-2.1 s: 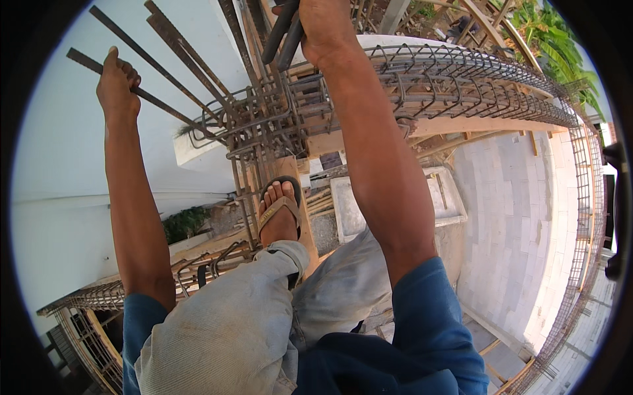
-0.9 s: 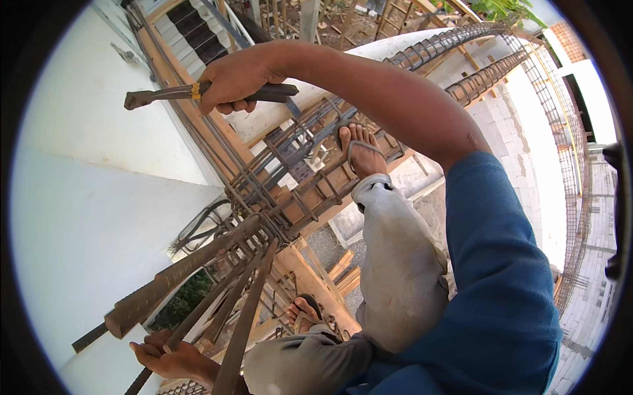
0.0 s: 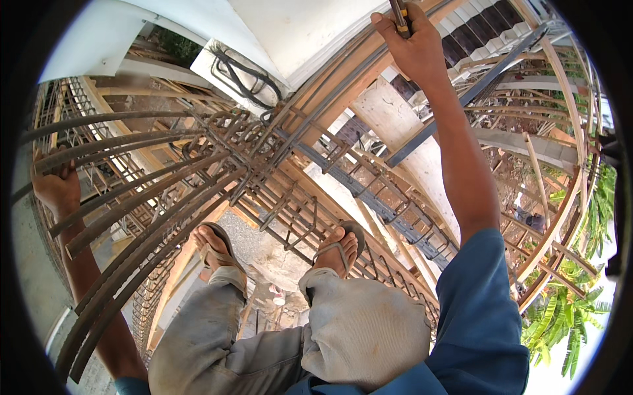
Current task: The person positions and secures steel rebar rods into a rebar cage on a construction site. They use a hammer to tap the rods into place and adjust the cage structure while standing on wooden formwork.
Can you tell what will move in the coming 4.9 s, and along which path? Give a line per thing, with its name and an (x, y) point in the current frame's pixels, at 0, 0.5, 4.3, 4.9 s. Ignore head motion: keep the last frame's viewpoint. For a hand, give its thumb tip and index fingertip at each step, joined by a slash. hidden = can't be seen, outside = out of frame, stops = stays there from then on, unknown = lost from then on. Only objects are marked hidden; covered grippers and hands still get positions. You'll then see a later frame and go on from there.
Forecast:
steel pincers with black and yellow handles: (399, 12) outside (372, 115) (372, 115)
right hand: (375, 20)/(389, 22) (445, 12)/(456, 9) (379, 82)/(369, 77) (353, 87)/(351, 78)

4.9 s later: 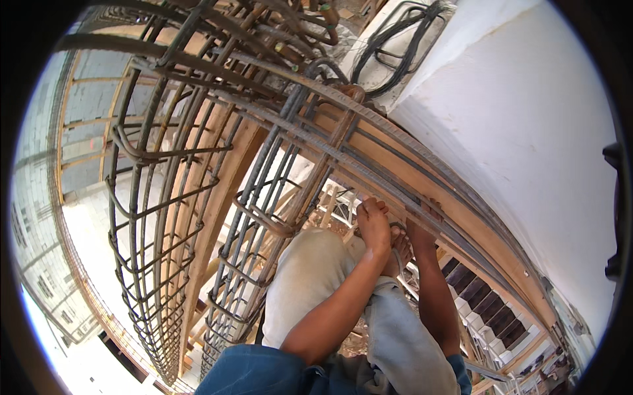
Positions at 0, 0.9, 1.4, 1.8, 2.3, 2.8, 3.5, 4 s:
long straight steel rebar rod: (401, 197) (395, 186) (391, 191) (399, 200) (414, 194) (422, 201) (434, 188) (423, 201)
left hand: (367, 197)/(376, 201) (351, 152)/(359, 152) (346, 154)/(355, 150) (347, 160)/(352, 156) (392, 167)/(392, 165) (403, 167)/(405, 172) (415, 169)/(418, 173) (401, 172)/(403, 175)
right hand: (408, 203)/(421, 197) (411, 204)/(422, 198) (404, 213)/(417, 215) (407, 215)/(420, 216) (385, 201)/(391, 184) (398, 204)/(400, 187) (405, 200)/(408, 185) (403, 207)/(406, 191)

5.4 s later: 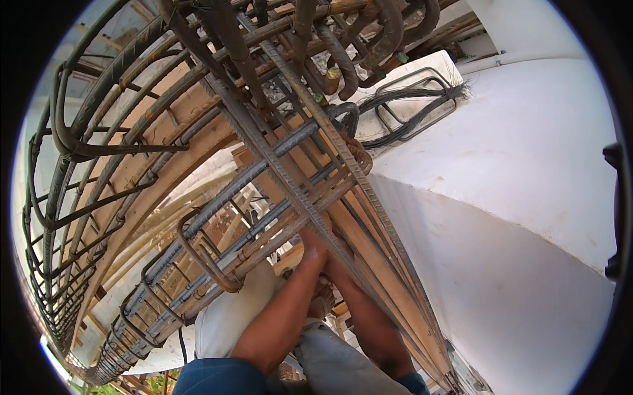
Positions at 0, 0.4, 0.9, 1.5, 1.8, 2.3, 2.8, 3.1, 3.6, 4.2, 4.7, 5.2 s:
long straight steel rebar rod: (341, 242) (341, 244) (342, 241) (338, 242) (343, 243) (351, 247) (347, 246) (348, 248) (349, 256) (349, 256) (340, 247) (340, 241)
long straight steel rebar rod: (373, 230) (373, 230) (373, 230) (373, 230) (373, 230) (373, 230) (373, 230) (373, 230) (370, 226) (391, 253) (374, 239) (374, 231)
left hand: (313, 197)/(314, 197) (321, 212)/(321, 210) (312, 202)/(326, 203) (321, 210)/(313, 222) (318, 206)/(326, 208) (341, 201)/(340, 190) (333, 195)/(347, 191) (333, 197)/(345, 192) (292, 170)/(323, 166) (315, 158)/(326, 165) (321, 156)/(339, 168) (326, 167)/(333, 178)
right hand: (312, 238)/(320, 221) (322, 243)/(334, 223) (328, 243)/(336, 232) (335, 289)/(337, 280) (340, 269)/(348, 257) (357, 255)/(370, 244) (369, 246)/(382, 243) (370, 248)/(382, 244) (385, 344)/(366, 319) (427, 320)/(422, 298) (333, 264)/(349, 251) (317, 275)/(329, 257)

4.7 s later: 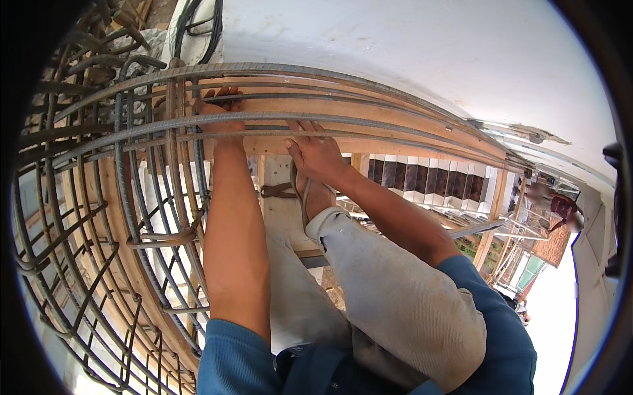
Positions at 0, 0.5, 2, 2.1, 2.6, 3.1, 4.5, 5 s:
long straight steel rebar rod: (277, 133) (265, 126) (275, 126) (271, 123) (269, 127) (263, 130) (247, 121) (247, 121)
long straight steel rebar rod: (277, 96) (264, 91) (291, 120) (290, 121) (282, 121) (285, 112) (274, 116) (271, 112)
left hand: (193, 102)/(215, 93) (200, 103)/(220, 103) (202, 133)/(226, 100) (197, 136)/(218, 101) (202, 130)/(213, 100) (205, 117)/(209, 99) (226, 71)/(225, 76) (219, 65)/(221, 72)
right hand: (287, 150)/(287, 128) (277, 169)/(273, 148) (250, 107)/(255, 105) (252, 107)/(254, 106) (253, 102)/(263, 105) (235, 94)/(247, 105) (238, 111)/(236, 105) (235, 105)/(233, 97)

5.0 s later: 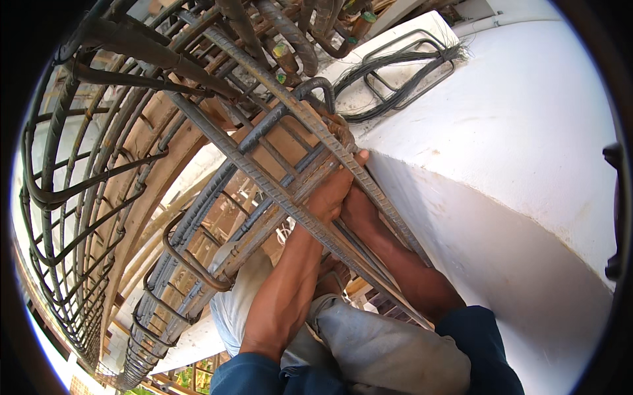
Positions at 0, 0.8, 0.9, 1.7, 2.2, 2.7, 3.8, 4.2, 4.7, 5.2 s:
long straight steel rebar rod: (362, 243) (358, 241) (361, 237) (365, 245) (366, 250) (359, 249) (376, 217) (379, 217) (382, 218) (385, 219)
left hand: (364, 149)/(358, 150) (339, 162)/(340, 157) (339, 161)/(337, 154) (336, 156)/(343, 166) (363, 182)/(360, 178) (345, 176)/(346, 174) (342, 178)/(353, 179) (343, 173)/(354, 168) (354, 169)/(353, 164) (353, 164)/(349, 158)
right hand: (337, 179)/(341, 167) (333, 193)/(339, 173) (330, 192)/(335, 172) (332, 196)/(336, 174) (341, 204)/(345, 181) (334, 199)/(340, 178) (342, 220)/(345, 197) (344, 213)/(348, 192) (348, 210)/(355, 186) (349, 216)/(350, 192)

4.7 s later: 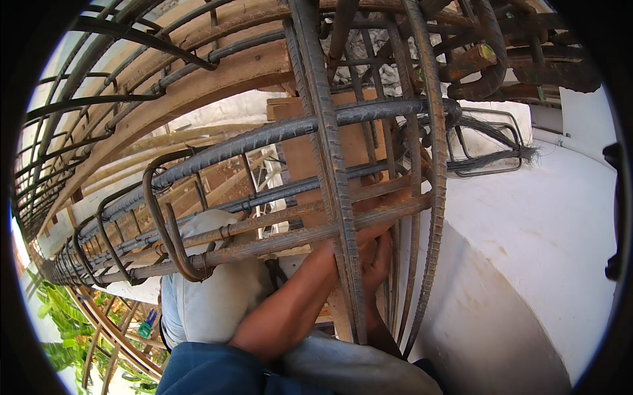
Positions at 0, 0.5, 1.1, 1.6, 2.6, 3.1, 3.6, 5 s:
long straight steel rebar rod: (394, 272) (395, 274) (395, 279) (394, 285) (402, 252) (392, 245) (397, 257) (387, 256)
left hand: (397, 210)/(393, 202) (399, 205)/(392, 194) (406, 208)/(408, 198) (391, 204)/(390, 193) (385, 180)/(397, 186) (387, 202)/(393, 212) (386, 154)/(405, 183) (385, 185)/(396, 200)
right hand: (360, 244)/(379, 224) (356, 250)/(372, 227) (349, 243)/(378, 220) (328, 346)/(372, 309) (372, 259)/(394, 233) (384, 231)/(388, 225) (393, 234)/(385, 246) (384, 254)/(392, 248)

